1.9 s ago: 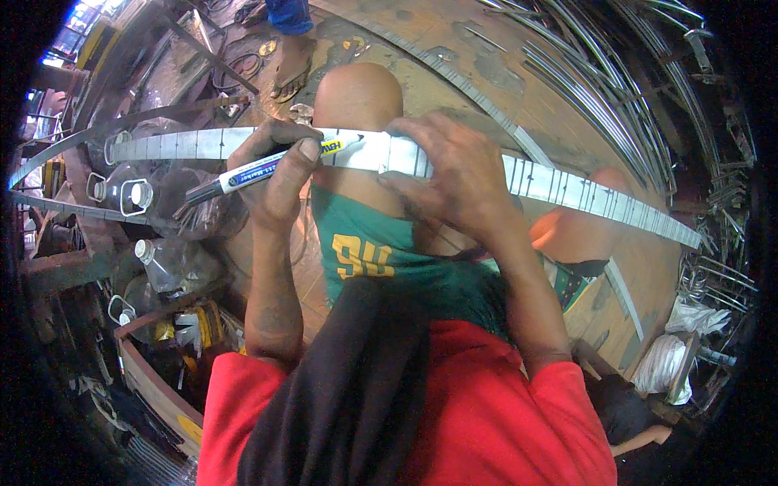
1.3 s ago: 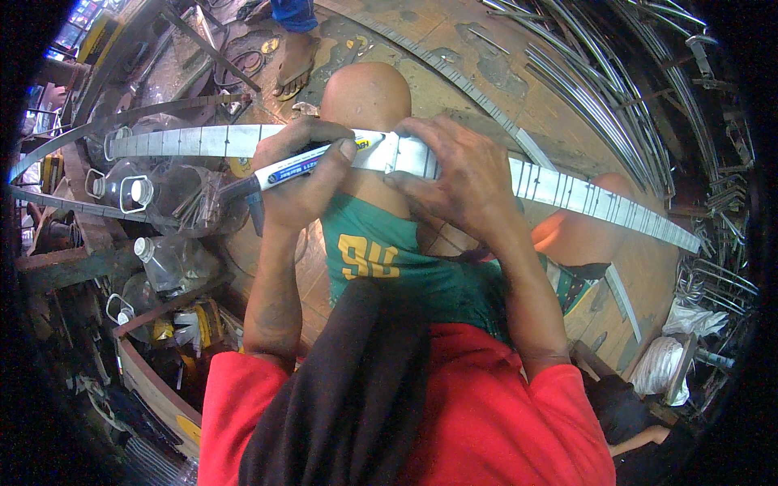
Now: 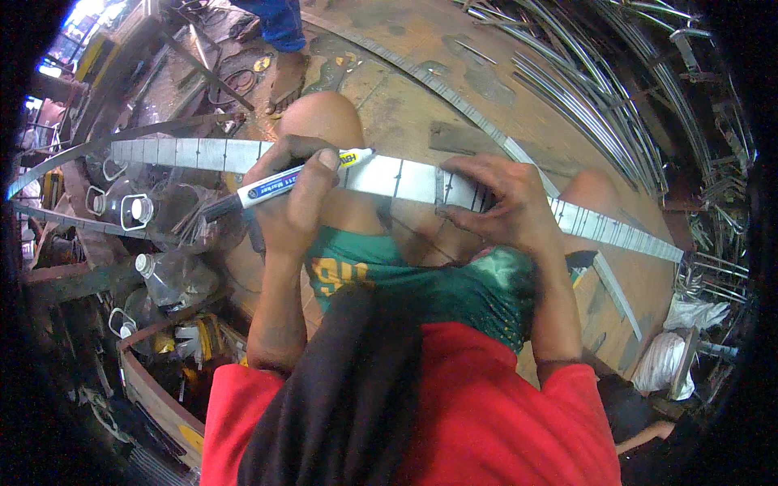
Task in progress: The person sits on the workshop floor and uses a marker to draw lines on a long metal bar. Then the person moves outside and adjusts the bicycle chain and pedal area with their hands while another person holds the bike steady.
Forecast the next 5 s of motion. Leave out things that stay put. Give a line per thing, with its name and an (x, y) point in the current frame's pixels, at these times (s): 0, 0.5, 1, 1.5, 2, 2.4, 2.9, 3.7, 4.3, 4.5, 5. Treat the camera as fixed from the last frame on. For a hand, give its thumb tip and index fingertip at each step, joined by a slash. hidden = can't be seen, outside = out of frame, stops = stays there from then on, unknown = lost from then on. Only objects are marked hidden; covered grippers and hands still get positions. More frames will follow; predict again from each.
long flat metal bar with black lines: (425, 183) (445, 200) (455, 204) (461, 204) (473, 206) (467, 204) (456, 198) (446, 188) (440, 187) stops
white and blue marker: (287, 181) (345, 185) (349, 187) (327, 183) (323, 184) (326, 166) (368, 232) (355, 196) (358, 198) (357, 201) (369, 212)
small metal guide piece: (441, 188) (452, 203) (439, 201) (550, 184) (540, 196) (538, 197) (531, 186) (454, 190) (447, 185) stops
black marker cap: (221, 208) (282, 222) (278, 221) (255, 220) (251, 221) (255, 184) (303, 267) (294, 238) (297, 240) (296, 243) (310, 241)
left hand: (322, 151)/(326, 154) (390, 156)/(383, 146) (389, 161)/(382, 151) (365, 154)/(360, 141) (357, 156)/(351, 144) (371, 146)/(366, 148) (423, 208)/(400, 201) (402, 167)/(390, 153) (406, 168)/(394, 153) (406, 173)/(395, 157) (419, 187)/(413, 175)
right hand: (449, 211)/(448, 166) (454, 224)/(463, 180) (440, 224)/(452, 182) (535, 205)/(561, 170) (525, 215)/(551, 185) (527, 213)/(549, 180) (519, 202)/(542, 171) (458, 211)/(468, 165) (451, 209)/(459, 160) stops

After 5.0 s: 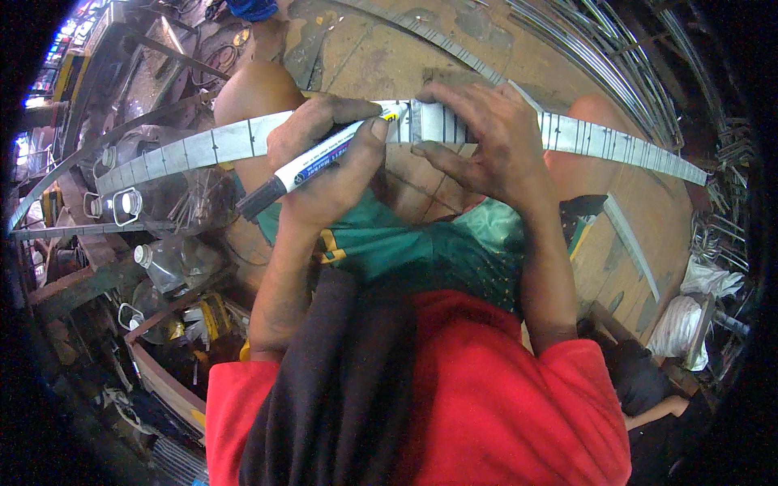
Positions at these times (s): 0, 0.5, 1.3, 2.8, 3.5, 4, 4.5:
white and blue marker: (322, 158) (321, 156) (268, 143) (276, 167) (281, 168) (301, 156) (306, 149)
small metal guide piece: (418, 122) (418, 121) (463, 87) (394, 120) stops
black marker cap: (260, 198) (259, 195) (192, 187) (212, 211) (220, 212) (239, 197) (243, 189)
left hand: (377, 123)/(369, 110) (374, 123)/(371, 113) (289, 111)/(306, 102) (317, 131)/(316, 122) (326, 131)/(323, 121) (350, 122)/(343, 114) (355, 115)/(348, 108)
right hand: (429, 147)/(426, 90) (426, 147)/(426, 90) (453, 118)/(472, 58) (400, 149)/(403, 94) stops

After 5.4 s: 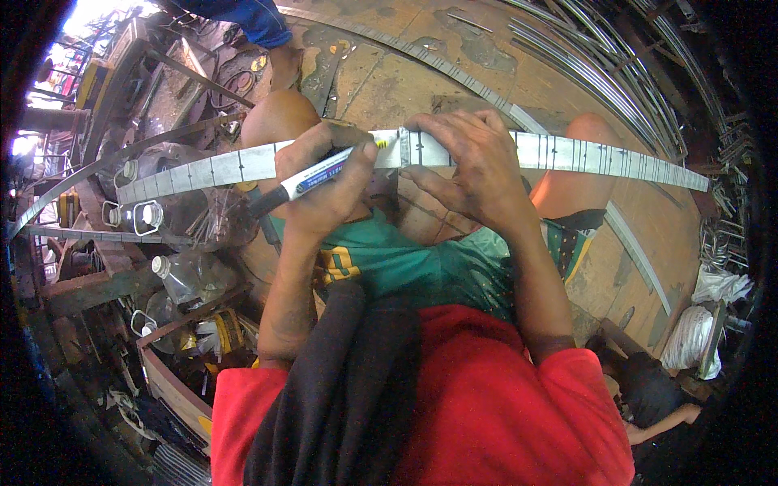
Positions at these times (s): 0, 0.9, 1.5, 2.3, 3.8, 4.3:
long flat metal bar with black lines: (422, 148) (325, 193) (235, 217) (228, 196) (292, 75) (282, 97)
white and blue marker: (323, 173) (339, 173) (291, 137) (251, 134) (292, 57) (303, 37)
small metal guide piece: (406, 147) (424, 149) (431, 144) (504, 124) (405, 92) (391, 103)
black marker cap: (267, 202) (305, 185) (288, 172) (263, 152) (295, 70) (306, 46)
left hand: (371, 150)/(363, 144) (381, 161)/(378, 157) (301, 108)/(288, 95) (247, 116)/(228, 102) (296, 48)/(279, 38) (306, 27)/(292, 23)
right hand: (414, 173)/(413, 122) (424, 175)/(430, 133) (436, 166)/(441, 125) (504, 143)/(504, 101) (400, 104)/(406, 78) (388, 110)/(388, 87)

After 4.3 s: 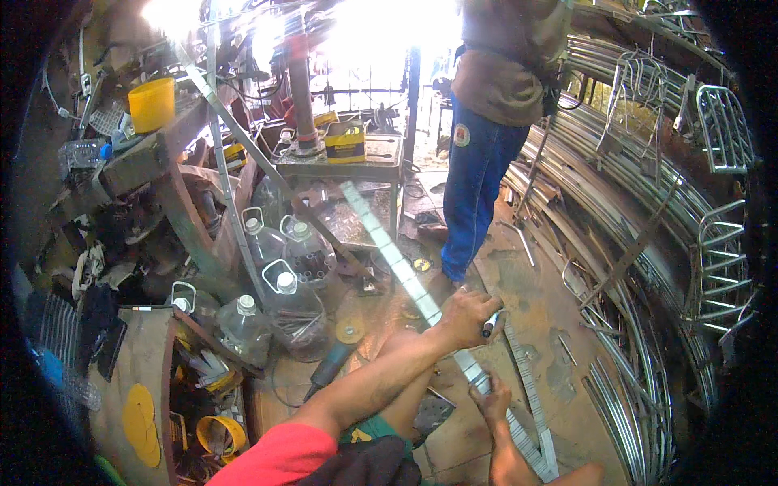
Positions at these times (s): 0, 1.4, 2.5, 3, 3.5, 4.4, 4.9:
long flat metal bar with black lines: (466, 362) (518, 428) stops
white and blue marker: (491, 322) (535, 394) (508, 431) (508, 422) (518, 396) (507, 366) (535, 379)
black marker cap: (487, 329) (543, 420) (511, 443) hidden hidden hidden hidden
left hand: (497, 317)/(494, 309) (536, 390)/(539, 384) (502, 419)/(514, 414) (505, 409)/(529, 400) (480, 217)/(481, 202) (500, 369)/(512, 356) (530, 382)/(542, 372)
right hand: (474, 385)/(488, 371) (554, 405)/(540, 426) (520, 448)/(525, 455) (513, 432)/(512, 441) (523, 411)/(529, 419) (515, 376)/(504, 382) (540, 374)/(529, 378)

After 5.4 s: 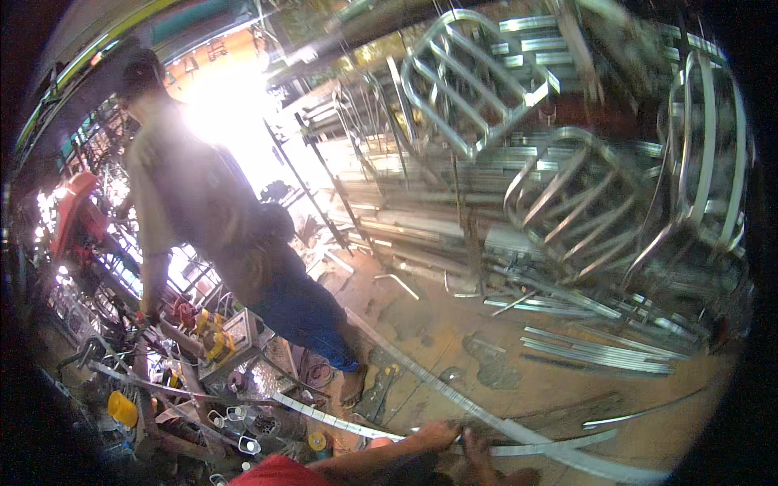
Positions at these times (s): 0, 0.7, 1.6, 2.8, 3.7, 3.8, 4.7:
left hand: (449, 440)/(456, 430) (452, 434)/(446, 425) (316, 224)/(322, 212) (336, 203)/(340, 207) (306, 205)/(309, 208) (307, 200)/(310, 204) (299, 206)/(297, 203)
right hand: (465, 432)/(468, 434) (465, 412)/(485, 427) (310, 196)/(331, 209) (315, 168)/(321, 175) (285, 173)/(292, 178) (287, 173)/(294, 176) (292, 186)/(306, 192)

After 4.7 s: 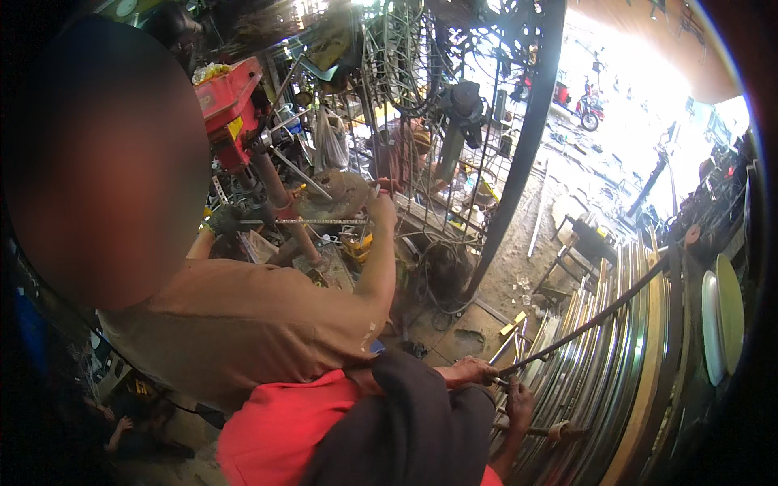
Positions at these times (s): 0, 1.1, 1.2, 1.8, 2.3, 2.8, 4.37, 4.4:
white and blue marker: (497, 380) hidden hidden hidden hidden (578, 224) (609, 121) (610, 122)
left hand: (485, 386)/(494, 379) (514, 351)/(516, 348) (521, 341)/(525, 336) (550, 285)/(558, 286) (571, 264)/(575, 265) (572, 226)/(575, 226) (609, 117)/(610, 124) (611, 119)/(612, 125)
right hand: (514, 377)/(511, 390) (522, 336)/(520, 351) (530, 326)/(530, 341) (564, 270)/(560, 288) (580, 248)/(575, 265) (583, 217)/(579, 231) (621, 135)/(616, 136) (620, 134)/(615, 134)

